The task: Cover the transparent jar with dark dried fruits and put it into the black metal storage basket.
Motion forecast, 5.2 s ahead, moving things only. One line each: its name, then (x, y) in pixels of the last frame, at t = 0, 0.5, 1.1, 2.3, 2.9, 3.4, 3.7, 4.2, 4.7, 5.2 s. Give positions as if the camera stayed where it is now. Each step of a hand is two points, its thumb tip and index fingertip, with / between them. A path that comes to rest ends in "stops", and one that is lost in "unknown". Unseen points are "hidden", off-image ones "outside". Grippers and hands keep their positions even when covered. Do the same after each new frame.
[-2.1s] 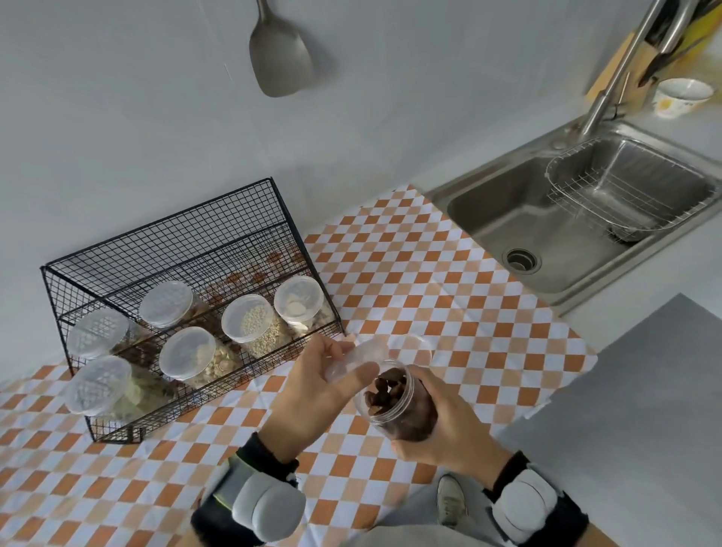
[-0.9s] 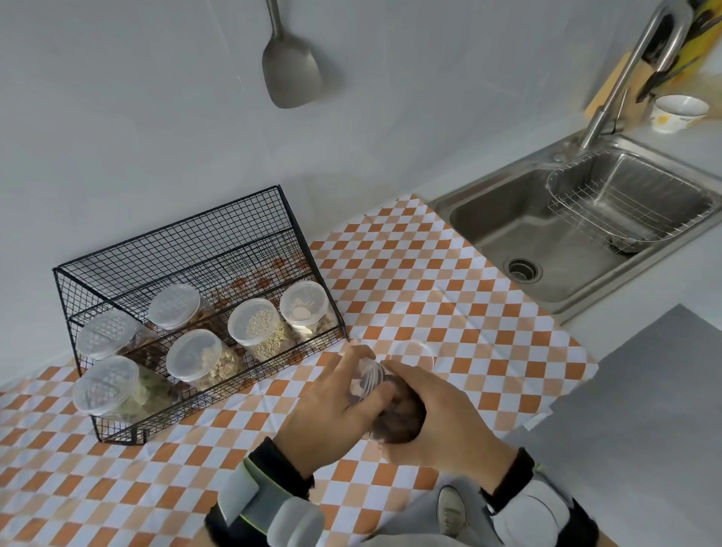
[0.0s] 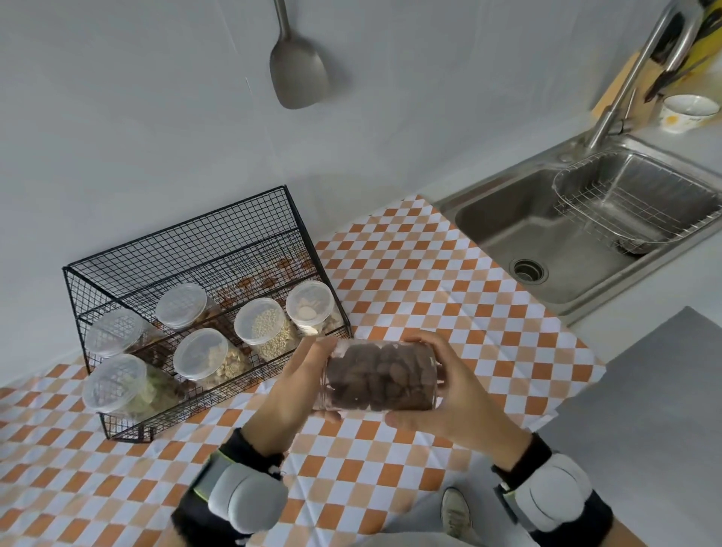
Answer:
transparent jar with dark dried fruits: (380, 377) (382, 374) (379, 387) (382, 382) (382, 381) (380, 392) (378, 397) (373, 392) (352, 383) (258, 319)
clear plastic lid: (323, 376) (325, 368) (319, 394) (324, 380) (325, 378) (327, 383) (327, 381) (324, 375) (305, 365) (215, 304)
left hand: (333, 331)/(346, 347) (329, 336)/(346, 332) (331, 351)/(358, 402) (333, 336)/(350, 359) (333, 336)/(346, 343) (334, 344)/(346, 350) (334, 353)/(343, 347) (336, 361)/(341, 349) (343, 375)/(311, 327) (260, 311)/(219, 270)
right hand: (386, 413)/(402, 341) (388, 398)/(398, 351) (393, 409)/(402, 347) (393, 425)/(406, 354) (388, 411)/(401, 355) (401, 378)/(399, 363) (403, 362)/(374, 403) (411, 357)/(380, 380) (390, 359)/(356, 376) (385, 366)/(385, 352)

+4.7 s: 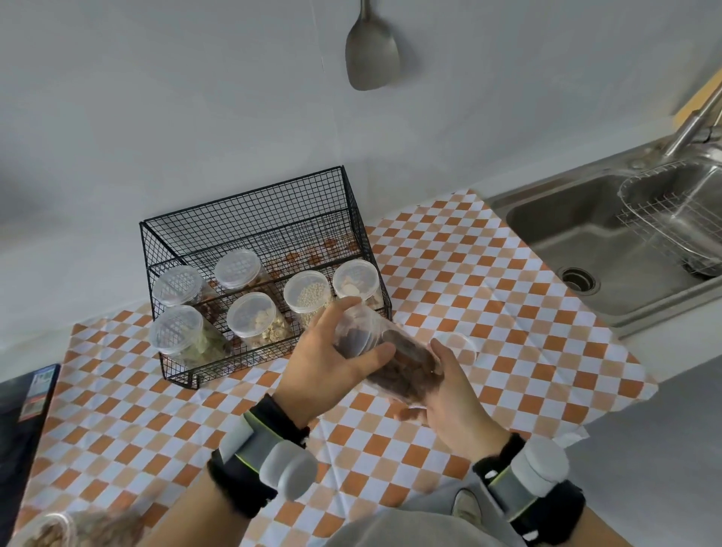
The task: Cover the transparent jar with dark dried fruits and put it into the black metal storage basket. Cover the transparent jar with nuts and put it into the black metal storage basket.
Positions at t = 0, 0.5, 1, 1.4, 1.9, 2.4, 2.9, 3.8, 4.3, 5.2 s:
transparent jar with dark dried fruits: (394, 359) (314, 284) (278, 232) (294, 234) (301, 243) (306, 255) (307, 258) (303, 261) stops
clear plastic lid: (355, 332) (282, 263) (247, 208) (279, 209) (293, 223) (302, 242) (304, 245) (297, 251) stops
transparent jar with nuts: (73, 532) (73, 532) (73, 532) (73, 532) (73, 532) (73, 532) (73, 532) (73, 532) (73, 532) outside
clear plastic lid: (456, 351) (456, 351) (456, 351) (456, 351) (456, 351) (456, 351) (456, 351) (447, 360) (385, 390) (230, 479)
left hand: (390, 346)/(363, 299) (321, 275)/(285, 234) (283, 212)/(239, 185) (310, 220)/(274, 191) (319, 234)/(288, 209) (328, 256)/(294, 233) (330, 255)/(295, 238) (329, 341)/(301, 316) (261, 453)/(242, 448) outside/(44, 540)
right hand: (432, 341)/(396, 354) (425, 349)/(426, 336) (441, 354)/(439, 343) (450, 344)/(448, 335) (453, 344)/(449, 333) (457, 342)/(455, 337) (454, 353)/(457, 341) (436, 380)/(443, 335) (380, 416)/(381, 360) (234, 506)/(217, 449)

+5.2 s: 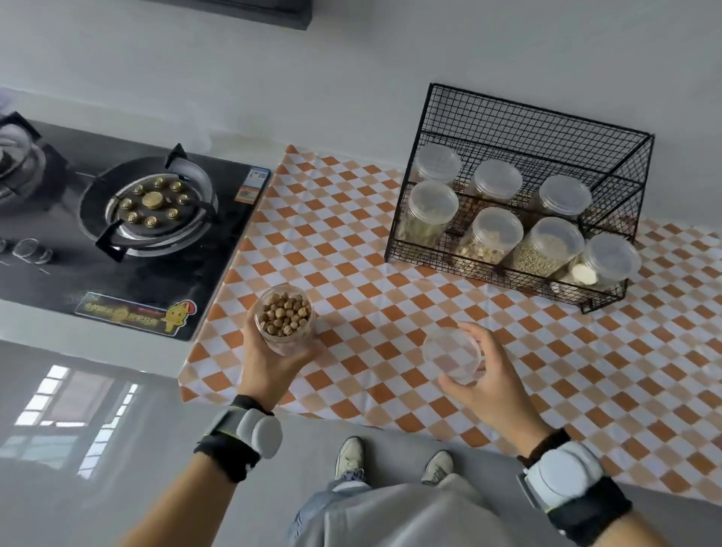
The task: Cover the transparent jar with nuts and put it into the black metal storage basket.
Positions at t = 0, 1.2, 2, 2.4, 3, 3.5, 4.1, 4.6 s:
transparent jar with nuts: (288, 323) (574, 235) outside outside outside outside outside outside
clear plastic lid: (451, 355) (649, 237) outside outside outside outside outside outside
left hand: (320, 349)/(272, 306) (559, 295)/(548, 202) (689, 195)/outside (699, 178)/outside (697, 182)/outside (683, 202)/outside (702, 219)/outside (709, 221)/outside
right hand: (441, 378)/(456, 327) (638, 274)/(683, 170) outside outside outside outside outside outside/(720, 115)

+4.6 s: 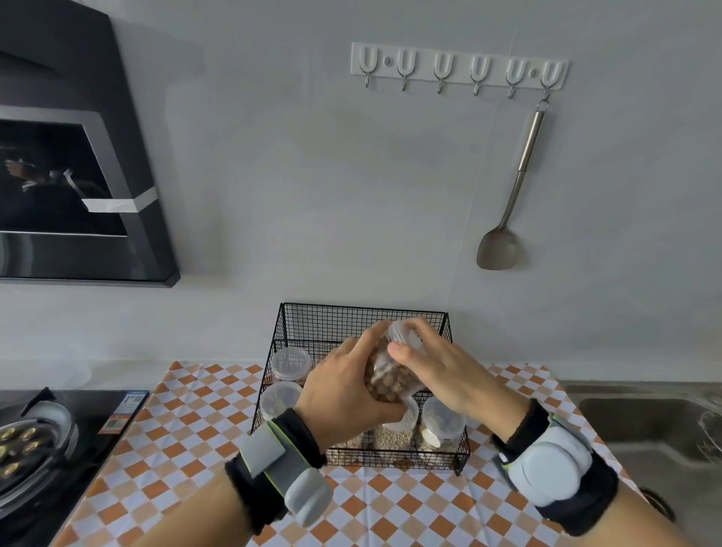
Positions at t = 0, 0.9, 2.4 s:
transparent jar with nuts: (393, 368) (447, 351) (430, 381)
clear plastic lid: (408, 345) (456, 327) (432, 368)
left hand: (407, 407)/(392, 316) (383, 431)/(364, 399) (357, 439)/(354, 413)
right hand: (390, 344)/(393, 335) (440, 337)/(457, 310) (419, 384)/(437, 360)

